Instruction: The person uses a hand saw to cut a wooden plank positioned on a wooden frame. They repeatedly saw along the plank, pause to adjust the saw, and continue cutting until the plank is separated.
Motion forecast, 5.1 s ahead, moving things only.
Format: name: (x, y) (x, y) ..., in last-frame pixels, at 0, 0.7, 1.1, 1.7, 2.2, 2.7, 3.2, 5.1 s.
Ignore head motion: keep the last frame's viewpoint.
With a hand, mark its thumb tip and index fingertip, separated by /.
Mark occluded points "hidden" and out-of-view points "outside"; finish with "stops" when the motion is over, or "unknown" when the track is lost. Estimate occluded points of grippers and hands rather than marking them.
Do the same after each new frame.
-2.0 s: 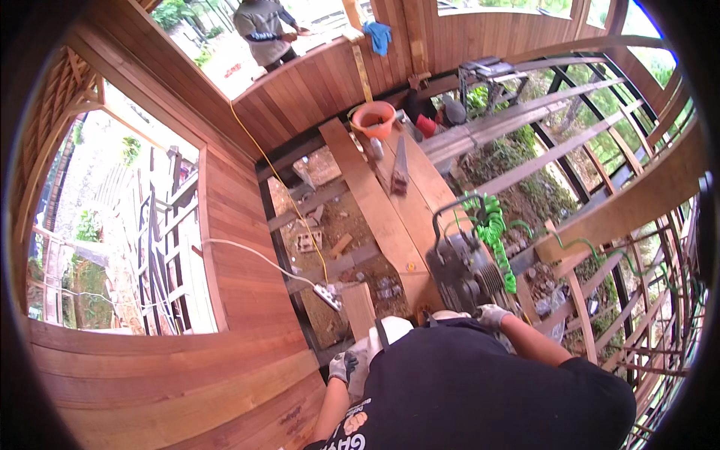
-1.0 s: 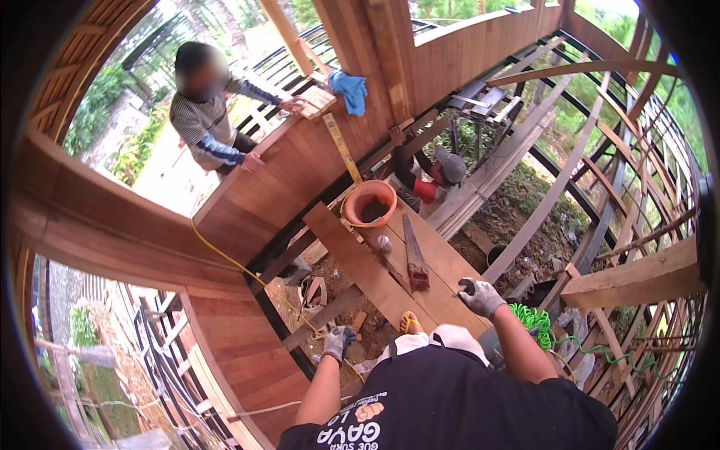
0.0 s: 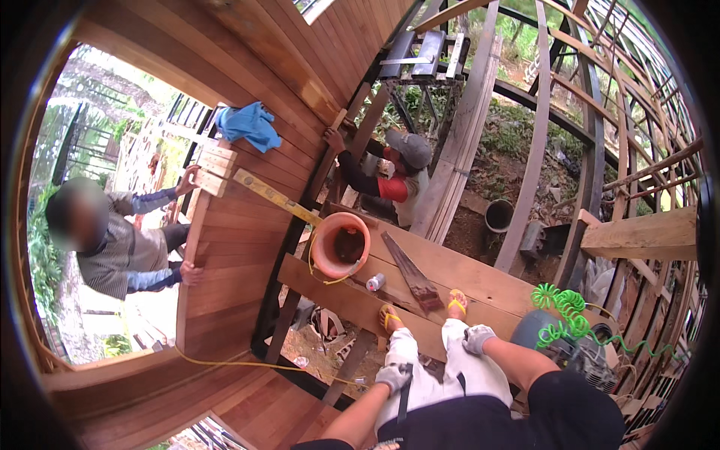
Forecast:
hand saw with brown handle: (413, 276) (410, 274) (409, 274) (453, 289) (470, 413) (383, 427) outside outside
left hand: (409, 369)/(401, 367) (392, 378)/(386, 368) (387, 370)/(382, 359) (405, 359)/(395, 352) (360, 297)/(354, 298) (507, 305)/(500, 299) (526, 400)/(524, 396) (595, 421)/(592, 419)
right hand: (464, 341)/(469, 337) (422, 317)/(426, 304) (424, 308)/(426, 305) (467, 324)/(476, 318) (450, 421)/(451, 422) (379, 422)/(368, 421) (407, 448)/(398, 448) outside

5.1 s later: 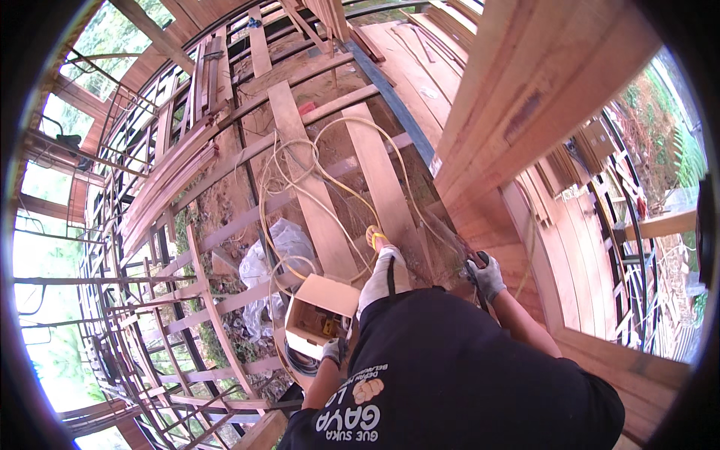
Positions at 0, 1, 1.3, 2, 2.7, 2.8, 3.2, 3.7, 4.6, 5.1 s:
hand saw with brown handle: (464, 246) (402, 107) (371, 67) (335, 29) (313, 9) (305, 6) (301, 10) outside outside outside
left hand: (342, 336)/(345, 340) (289, 186)/(295, 188) (300, 150)/(304, 153) (250, 59)/(252, 61) (254, 58)/(256, 60) (256, 59)/(257, 61) (234, 39)/(235, 41) (247, 14)/(247, 15) (235, 11)/(236, 13) outside
right hand: (469, 261)/(473, 261) (409, 107)/(412, 109) (381, 64)/(383, 66) (366, 52)/(369, 55) (314, 8)/(319, 9) (308, 5)/(312, 5) (302, 10)/(306, 11) (300, 3)/(304, 6) outside outside

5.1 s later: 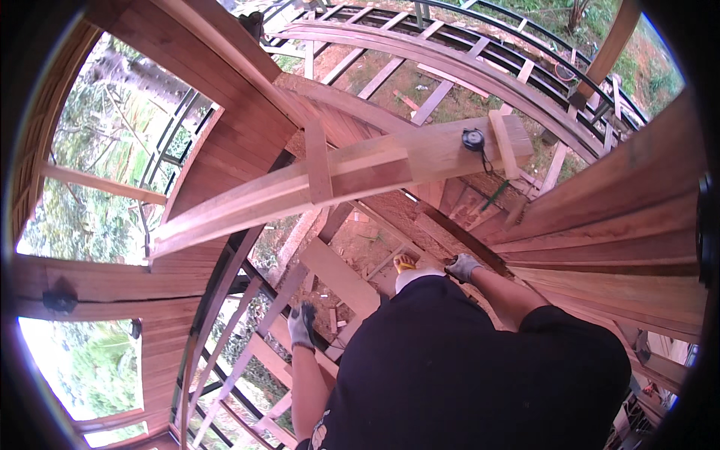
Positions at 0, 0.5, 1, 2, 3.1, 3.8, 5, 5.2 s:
hand saw with brown handle: (443, 260) (422, 238) (426, 306) (342, 247) (339, 253) (334, 234) (330, 212) (333, 203)
left hand: (302, 308)/(304, 308) (299, 179)/(288, 172) (323, 166)/(311, 150) (319, 170)/(315, 154) stops
right hand: (444, 271)/(451, 273) (429, 255)/(438, 255) (429, 358)/(444, 353) (341, 312)/(349, 299) (343, 325)/(351, 314) (335, 300)/(342, 291) (332, 275)/(339, 265) (333, 271)/(339, 261)

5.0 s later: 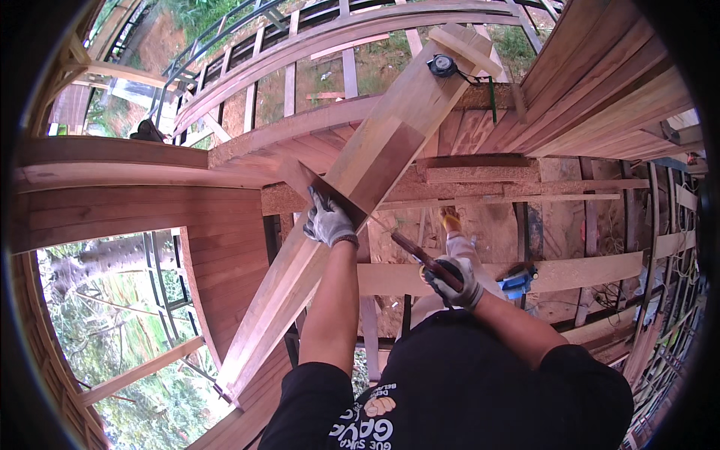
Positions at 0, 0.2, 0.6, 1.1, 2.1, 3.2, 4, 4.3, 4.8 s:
hand saw with brown handle: (380, 226) (381, 215) (404, 244) (404, 244) (402, 243) (472, 161) (452, 155) (446, 184) (481, 205)
L-shaped wooden square: (349, 196) (349, 196) (349, 196) (347, 196) (346, 192) (344, 195) (279, 214) (266, 224) (301, 142)
left hand: (330, 199)/(309, 187) (330, 198)/(311, 187) (329, 198)/(310, 187) (329, 199)/(309, 187) (324, 198)/(306, 188) (320, 201)/(300, 197) (263, 245)/(268, 236) (256, 246)/(254, 241) (277, 158)/(284, 152)
right hand: (431, 281)/(430, 266) (436, 277)/(434, 263) (458, 300)/(457, 294) (453, 301)/(452, 291) (447, 299)/(446, 289) (519, 246)/(515, 236) (486, 225)/(488, 211) (483, 255)/(480, 245) (490, 302)/(503, 286)

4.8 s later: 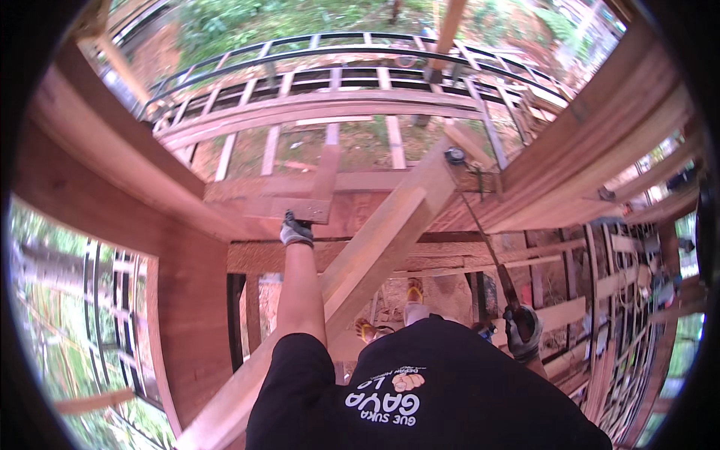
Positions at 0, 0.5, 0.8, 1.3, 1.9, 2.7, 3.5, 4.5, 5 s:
hand saw with brown handle: (493, 256) (513, 247) (514, 245) (519, 249) (523, 236) (480, 205) (419, 288) (427, 296) (424, 295)
black tape measure: (454, 155) (454, 155) (454, 155) (452, 155) (365, 177) stops
left hand: (282, 211)/(287, 207) (288, 208)/(296, 211) (283, 208)/(286, 214) (459, 172)/(455, 149) (368, 188)/(356, 168) (362, 278)/(338, 260) (369, 282)/(353, 267) (375, 275)/(354, 265) (372, 271)/(352, 266)
right hand: (507, 321)/(512, 309) (529, 321)/(534, 314) (533, 304)/(536, 298) (528, 309)/(530, 306) (537, 295)/(543, 284) (514, 259)/(509, 257) (458, 333)/(456, 321) (471, 336)/(469, 328) (468, 346)/(466, 332)

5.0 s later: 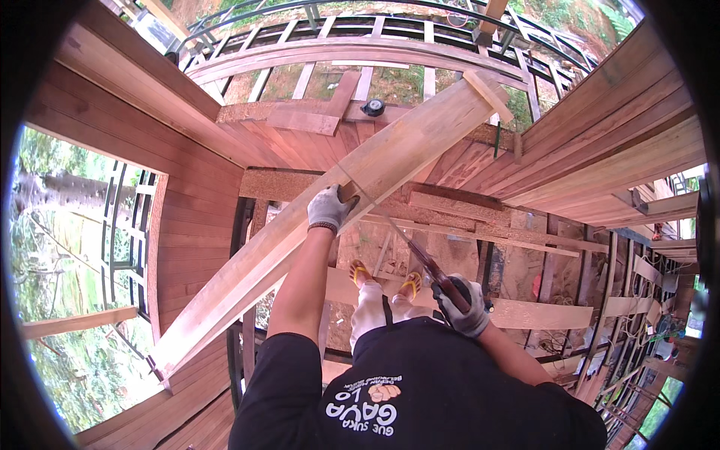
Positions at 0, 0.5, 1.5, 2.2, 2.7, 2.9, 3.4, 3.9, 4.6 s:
hand saw with brown handle: (399, 232) (392, 230) (380, 212) (382, 216) (388, 222) (387, 228) (375, 225) (387, 230) (404, 250)
left hand: (357, 200)/(340, 191) (348, 198)/(332, 186) (347, 197)/(333, 188) (352, 196)/(334, 181) (358, 197)/(340, 188) (355, 199)/(337, 191) (327, 192)/(324, 185) (338, 193)/(331, 187) (352, 199)/(342, 192)
right hand: (437, 305)/(437, 287) (430, 297)/(429, 283) (421, 277)/(420, 267) (419, 277)/(419, 263) (419, 280)/(420, 269) (424, 290)/(423, 281) (399, 284)/(401, 272) (403, 286)/(409, 278) (427, 312)/(434, 296)

